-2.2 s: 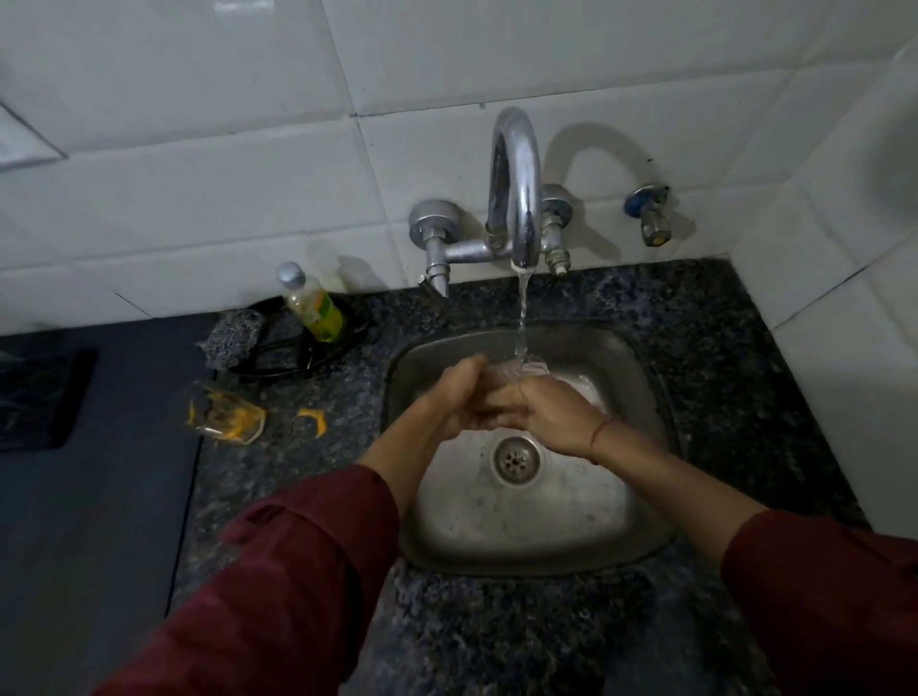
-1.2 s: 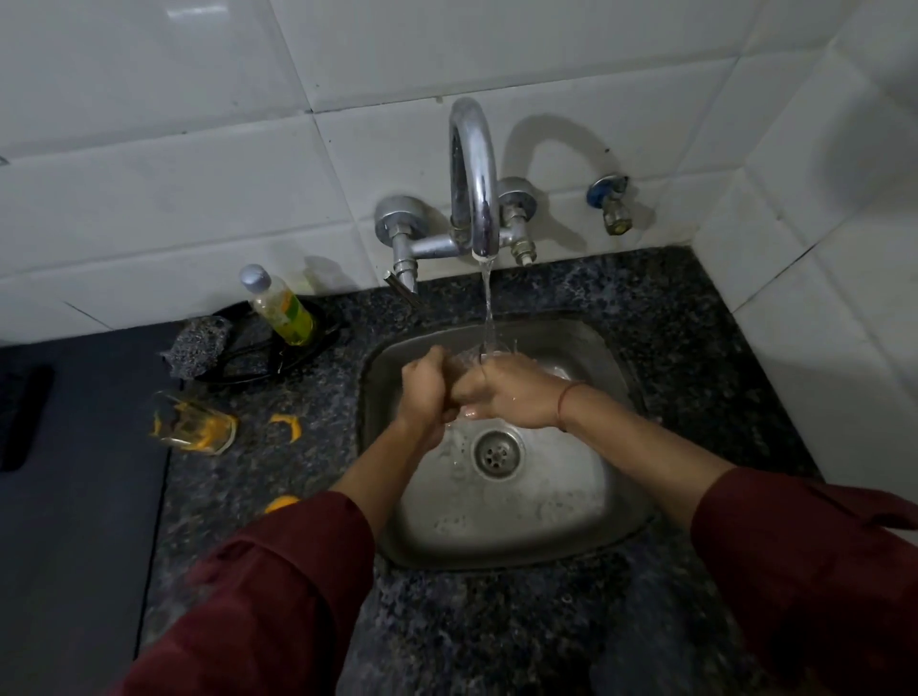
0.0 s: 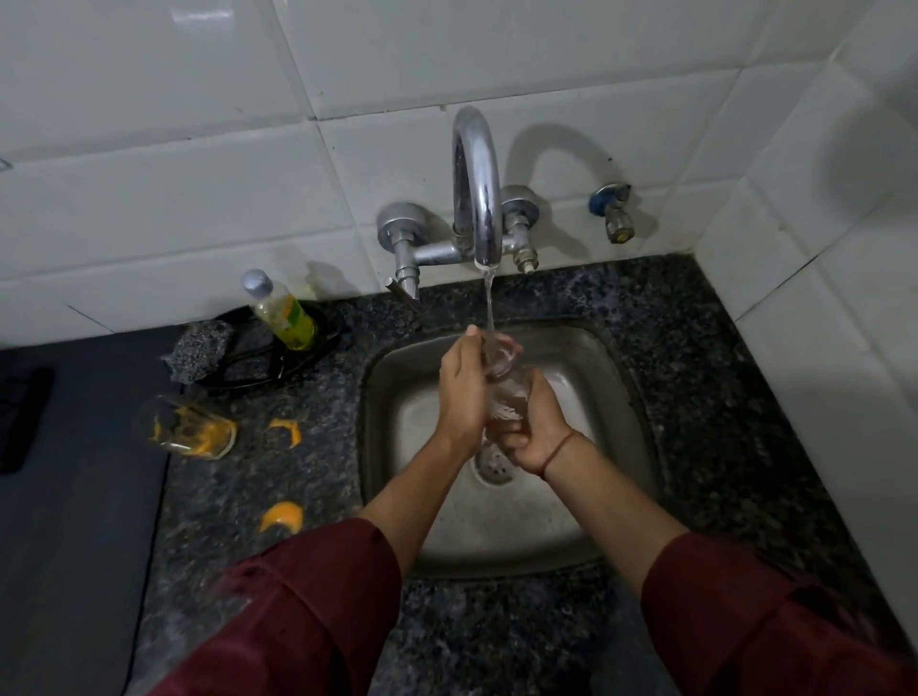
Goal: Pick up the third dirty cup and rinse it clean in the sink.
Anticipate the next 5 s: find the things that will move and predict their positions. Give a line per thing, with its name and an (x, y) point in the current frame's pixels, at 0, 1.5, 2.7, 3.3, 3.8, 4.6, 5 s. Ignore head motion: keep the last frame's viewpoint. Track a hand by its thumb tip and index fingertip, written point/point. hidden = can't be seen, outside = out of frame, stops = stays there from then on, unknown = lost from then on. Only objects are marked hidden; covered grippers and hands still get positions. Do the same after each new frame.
clear drinking glass: (502, 385) (474, 393) (473, 382) (471, 387) (472, 389) (483, 390) (466, 382)
left hand: (468, 332)/(508, 347) (458, 377)/(470, 387) (445, 361)/(456, 380) (453, 361)/(471, 386) (447, 371)/(462, 385) (457, 377)/(474, 390) (448, 363)/(467, 378)
right hand: (517, 366)/(491, 387) (485, 414)/(479, 421) (471, 409)/(468, 411) (470, 421)/(454, 437) (461, 416)/(464, 421) (498, 379)/(492, 379) (483, 370)/(481, 385)

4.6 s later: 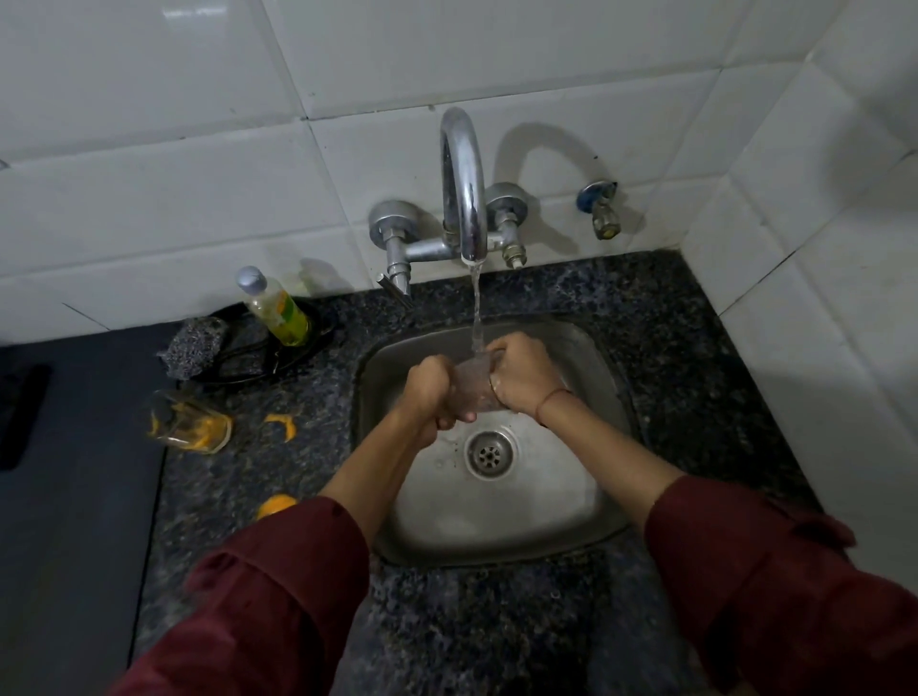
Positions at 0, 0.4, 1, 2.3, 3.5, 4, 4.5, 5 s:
clear drinking glass: (473, 383) (457, 375) (470, 366) (473, 372) (463, 385) (479, 366) (487, 373) (475, 376)
left hand: (447, 371)/(464, 383) (439, 357)/(458, 372) (427, 356)/(448, 370) (441, 346)/(465, 376) (456, 388)/(464, 401) (456, 381)/(483, 378) (458, 340)/(491, 348) (440, 359)/(467, 355)
right hand: (487, 372)/(482, 372) (473, 363)/(471, 378) (484, 328)/(470, 341) (485, 333)/(481, 350) (452, 417)/(468, 424) (455, 362)/(485, 318) (496, 349)/(468, 356) (483, 342)/(481, 349)

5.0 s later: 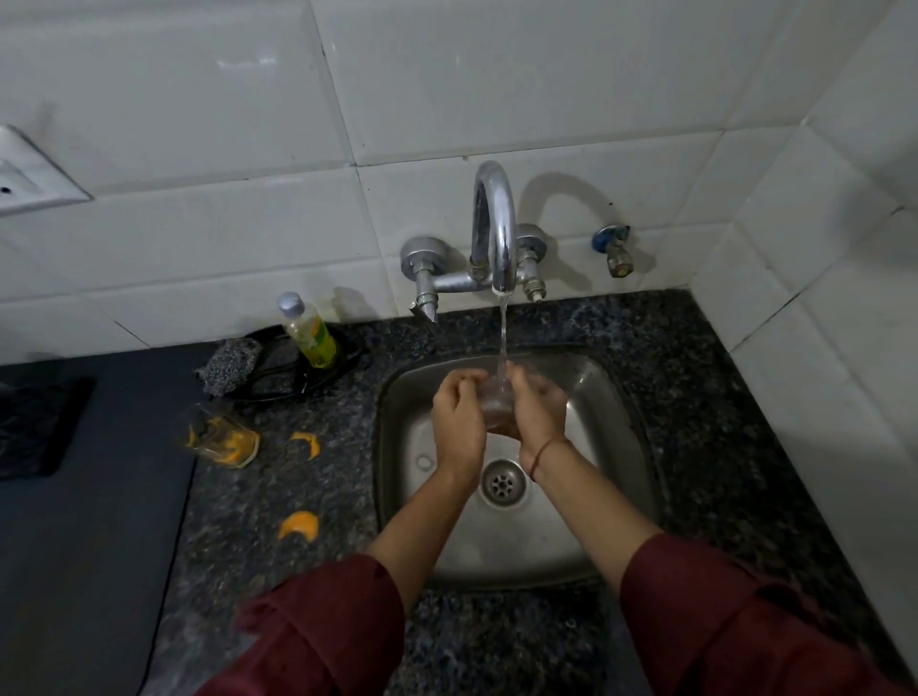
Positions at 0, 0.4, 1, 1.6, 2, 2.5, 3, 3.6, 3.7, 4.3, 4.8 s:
clear drinking glass: (496, 400) (491, 405) (481, 401) (482, 392) (479, 396) (490, 394) (491, 419) (485, 408) (493, 409) (494, 411) (495, 436)
left hand: (465, 383)/(490, 380) (468, 415)/(501, 406) (449, 398)/(479, 404) (453, 382)/(466, 396) (450, 382)/(463, 401) (461, 402)/(487, 406) (444, 327)/(436, 342) (426, 302)/(430, 317) (426, 302)/(430, 320) (457, 318)/(421, 307) (461, 355)/(464, 364)
right hand: (505, 368)/(502, 375) (458, 413)/(475, 365) (457, 416)/(474, 409) (481, 423)/(456, 424) (475, 430)/(460, 431) (471, 400)/(494, 373) (496, 388)/(493, 392) (465, 423)/(479, 375) (473, 422)/(488, 374) (470, 417)/(483, 371) (474, 427)/(490, 383)

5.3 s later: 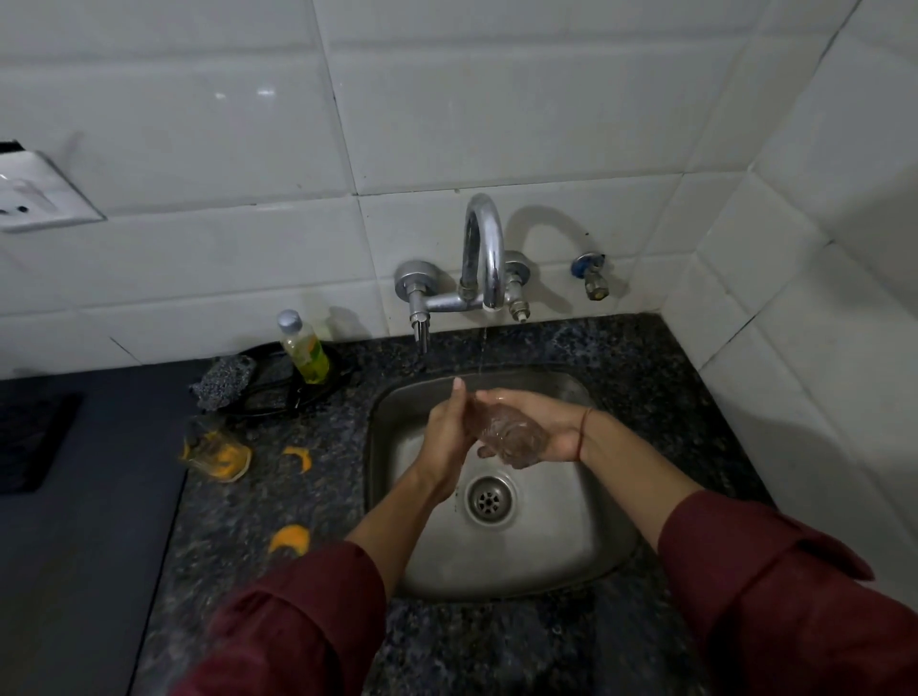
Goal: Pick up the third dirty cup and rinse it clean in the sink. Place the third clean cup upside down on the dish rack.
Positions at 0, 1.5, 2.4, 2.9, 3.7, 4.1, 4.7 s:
clear drinking glass: (506, 432) (504, 406) (118, 481) outside outside stops
left hand: (463, 384)/(496, 408) (441, 413)/(464, 426) (31, 495)/(46, 493) outside outside (8, 502)/outside (152, 491)/(144, 487)
right hand: (476, 395)/(471, 422) (486, 411)/(511, 388) (60, 476)/(115, 463) outside outside outside (150, 438)/(143, 438)

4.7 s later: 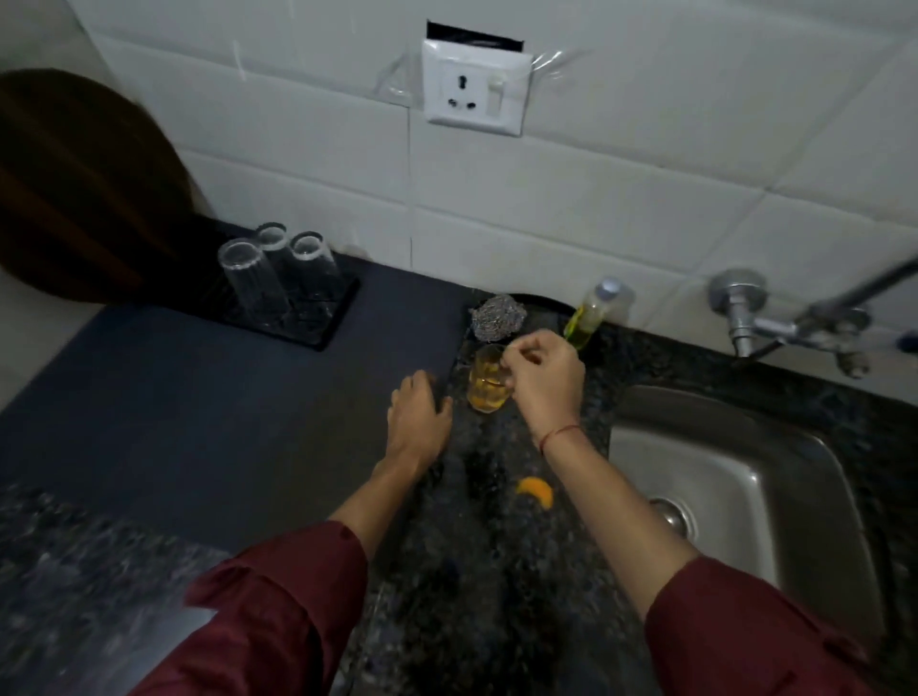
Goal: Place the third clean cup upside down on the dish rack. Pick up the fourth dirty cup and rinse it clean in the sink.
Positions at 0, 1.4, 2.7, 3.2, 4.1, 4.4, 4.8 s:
drinking glass with orange residue: (489, 379) (688, 425) (727, 419) (732, 422) (700, 433) stops
left hand: (446, 397)/(434, 389) (689, 387)/(677, 378) (753, 336)/(754, 360) (784, 349)/(737, 361) (775, 397)/(766, 417) (769, 406)/(776, 426) (779, 402)/(800, 430)
right hand: (505, 357)/(507, 356) (727, 437)/(773, 419) (810, 429)/(836, 415) (802, 435)/(838, 411) (792, 441)/(777, 435) (786, 459)/(771, 443) (782, 457)/(767, 443)

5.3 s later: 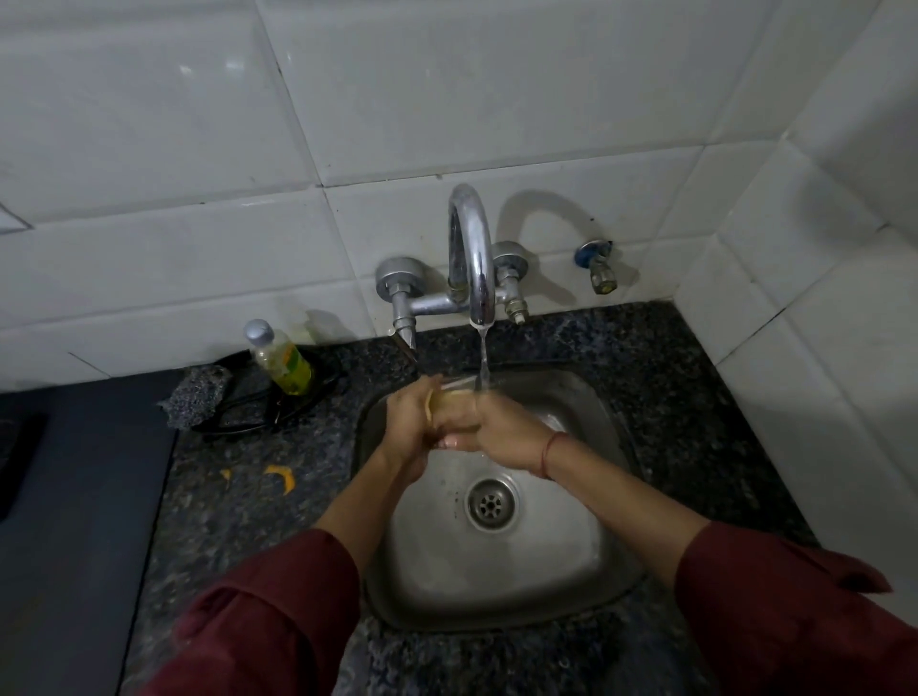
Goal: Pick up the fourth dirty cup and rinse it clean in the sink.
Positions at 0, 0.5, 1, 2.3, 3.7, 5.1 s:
left hand: (444, 380)/(458, 391) (449, 387)/(470, 403) (454, 385)/(469, 401) (436, 393)/(458, 407) (449, 394)/(464, 410) (442, 397)/(469, 418)

